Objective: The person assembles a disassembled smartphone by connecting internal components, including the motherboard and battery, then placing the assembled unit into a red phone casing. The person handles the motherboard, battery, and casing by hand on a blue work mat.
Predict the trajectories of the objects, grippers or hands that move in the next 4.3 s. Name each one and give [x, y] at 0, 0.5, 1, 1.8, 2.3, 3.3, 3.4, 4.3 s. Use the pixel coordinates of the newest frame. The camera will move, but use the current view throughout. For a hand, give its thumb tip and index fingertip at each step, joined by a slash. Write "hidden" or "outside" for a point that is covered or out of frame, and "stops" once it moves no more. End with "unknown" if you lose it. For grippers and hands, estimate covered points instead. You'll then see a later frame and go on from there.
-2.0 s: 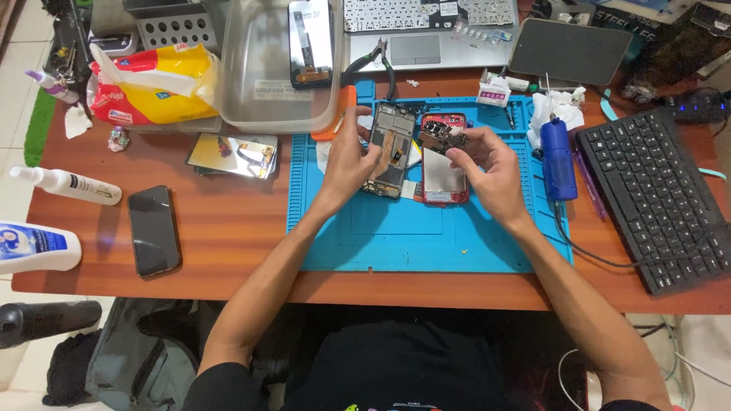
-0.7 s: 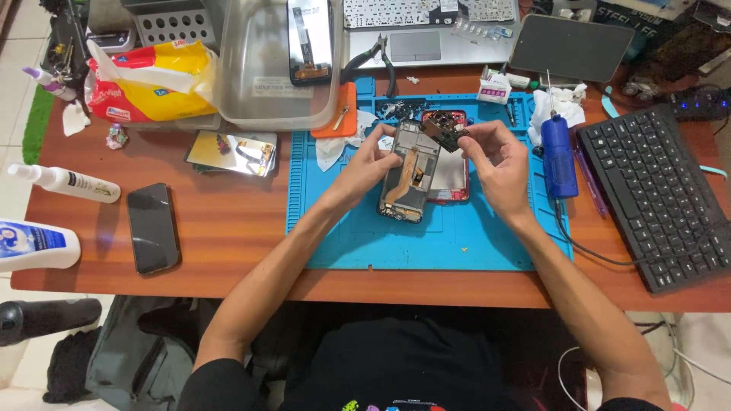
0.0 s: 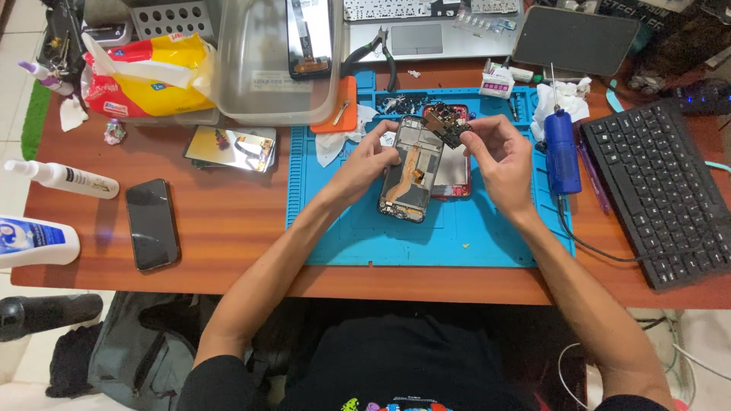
left hand: [396, 162]/[404, 134] [409, 159]/[419, 128] [416, 161]/[430, 133] [413, 147]/[421, 133] [418, 152]/[422, 138] [409, 160]/[432, 133] stops

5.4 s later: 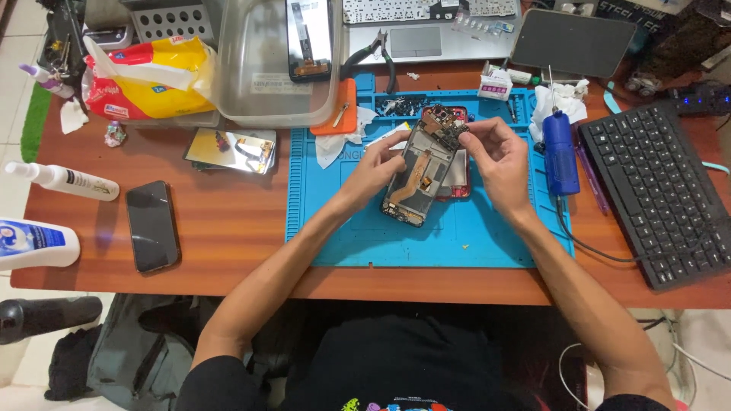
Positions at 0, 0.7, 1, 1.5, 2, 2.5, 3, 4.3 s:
black phone motherboard: [442, 129] [432, 139] [432, 139] [428, 141] [429, 143] [428, 141] stops
left hand: [406, 166]/[429, 133] [419, 156]/[424, 141] [422, 155]/[424, 139] [423, 149]/[427, 135] [429, 161]/[424, 141] [422, 158]/[414, 139] [405, 137]/[413, 136] [413, 139]/[418, 137]
right hand: [462, 134]/[464, 128] [458, 139]/[455, 135] [458, 139]/[453, 137] [454, 141]/[451, 136] [435, 164]/[438, 151] [455, 143]/[456, 152] [504, 111]/[502, 122] [439, 156]/[451, 127]

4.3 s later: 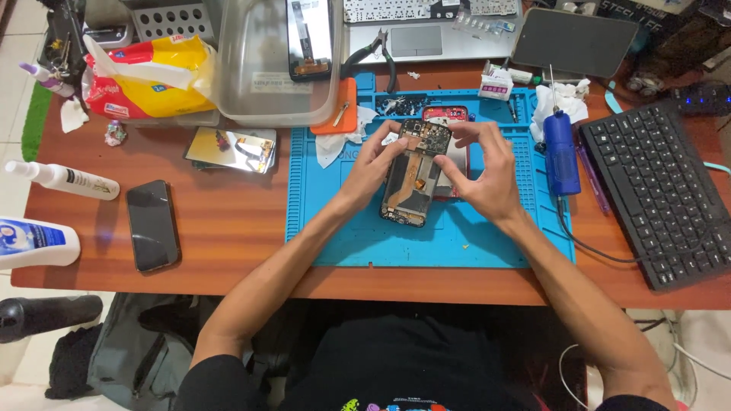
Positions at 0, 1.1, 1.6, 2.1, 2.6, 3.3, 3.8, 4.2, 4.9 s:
left hand: [412, 139]/[418, 137] [409, 140]/[411, 145] [417, 155]/[411, 142] [415, 161]/[412, 140] [421, 163]/[417, 138] [409, 145]/[413, 144] stops
right hand: [439, 156]/[451, 127] [436, 162]/[444, 129] [429, 168]/[439, 137] [433, 165]/[443, 139] [433, 163]/[443, 141] [433, 166]/[443, 142] [431, 164]/[437, 137] [432, 165]/[437, 143] [438, 162]/[436, 148]

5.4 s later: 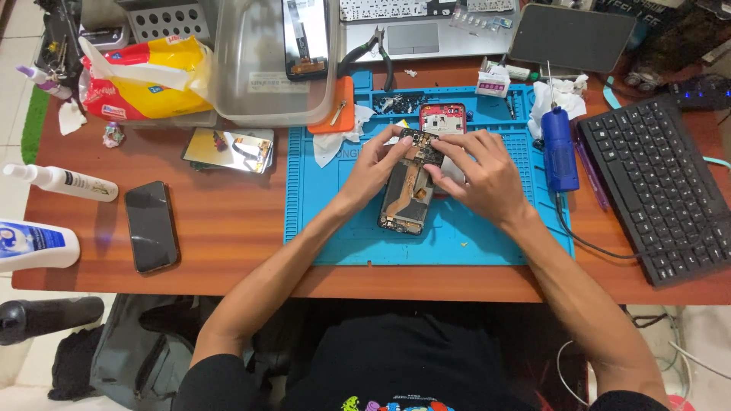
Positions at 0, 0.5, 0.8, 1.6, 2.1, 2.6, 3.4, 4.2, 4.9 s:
phone chassis with copper flex cable: [410, 182] [410, 183] [410, 184] [410, 185] [414, 193] [417, 199] [416, 186] stops
black phone motherboard: [419, 147] [420, 149] [420, 150] [419, 150] [430, 159] [438, 168] [428, 149] stops
left hand: [406, 142]/[412, 143] [407, 141]/[411, 143] [412, 142]/[415, 144] [415, 141]/[417, 144] [420, 151]/[426, 151] [430, 162]/[430, 165] [418, 149]/[423, 152] [430, 159]/[433, 150] [428, 160]/[426, 146]
right hand: [431, 163]/[432, 143] [433, 164]/[431, 142] [433, 166]/[432, 144] [432, 167]/[432, 149] [441, 153]/[442, 137] [437, 154]/[435, 159] [443, 146]/[443, 166] [435, 139]/[440, 168] [433, 146]/[441, 173]

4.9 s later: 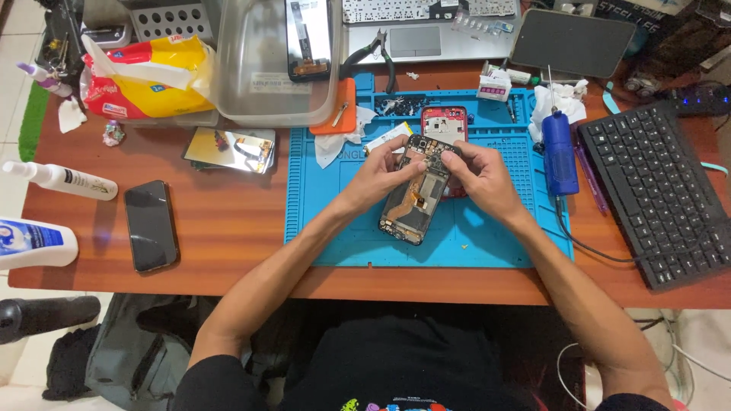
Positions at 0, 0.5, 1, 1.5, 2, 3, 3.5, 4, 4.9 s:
phone chassis with copper flex cable: [418, 190] [412, 173] [378, 142] [374, 140] [376, 134] [376, 121] [372, 128] [379, 141] [377, 144]
black phone motherboard: [431, 154] [420, 135] [382, 105] [375, 103] [376, 97] [370, 84] [370, 87] [369, 109] [364, 112]
white phone battery with yellow edges: [391, 137] [391, 137] [391, 137] [391, 137] [391, 137] hidden hidden [440, 127] [405, 149]
left hand: [429, 162]/[428, 149] [413, 146]/[413, 141] [379, 118]/[372, 106] [368, 118]/[368, 103] [368, 113]/[369, 101] [392, 126]/[361, 91] [369, 123]/[349, 102] [386, 124]/[379, 112] [385, 118]/[366, 105]
right hand: [435, 148]/[442, 176] [476, 135]/[467, 127] [518, 400]/[513, 397] [501, 340]/[494, 341] [458, 287]/[451, 292] [412, 154]/[404, 120] [401, 148]/[398, 141] [446, 128]/[444, 122] [415, 165]/[415, 148]

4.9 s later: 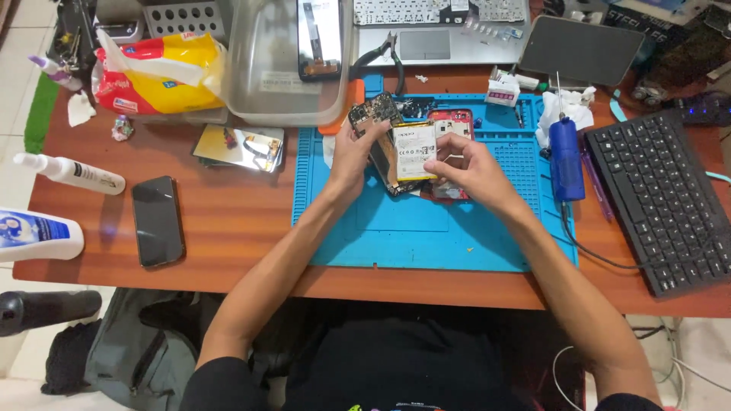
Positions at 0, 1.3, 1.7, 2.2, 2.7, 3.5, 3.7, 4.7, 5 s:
phone chassis with copper flex cable: [386, 146] [406, 141] [410, 144] [420, 155] [414, 142] [424, 160] stops
black phone motherboard: [373, 114] [397, 108] [402, 112] [418, 121] [406, 107] [424, 124] [424, 125] stops
white phone battery with yellow edges: [415, 152] [411, 150] [415, 154] [422, 166] [417, 151] [424, 172] [424, 173] [427, 175] [429, 176]
left hand: [395, 121]/[376, 108] [405, 148]/[392, 108] [407, 150]/[400, 110] [420, 161]/[418, 120] [409, 144]/[403, 110] [419, 155]/[418, 127] [420, 155]/[419, 127] [422, 158]/[422, 128] [425, 159]/[423, 123]
right hand: [424, 168]/[424, 151] [423, 158]/[434, 141] [432, 146]/[441, 128] [431, 151]/[448, 112] [427, 158]/[433, 129] [438, 146]/[445, 143] [438, 144]/[444, 143] [438, 138]/[438, 149] [440, 138]/[438, 149]

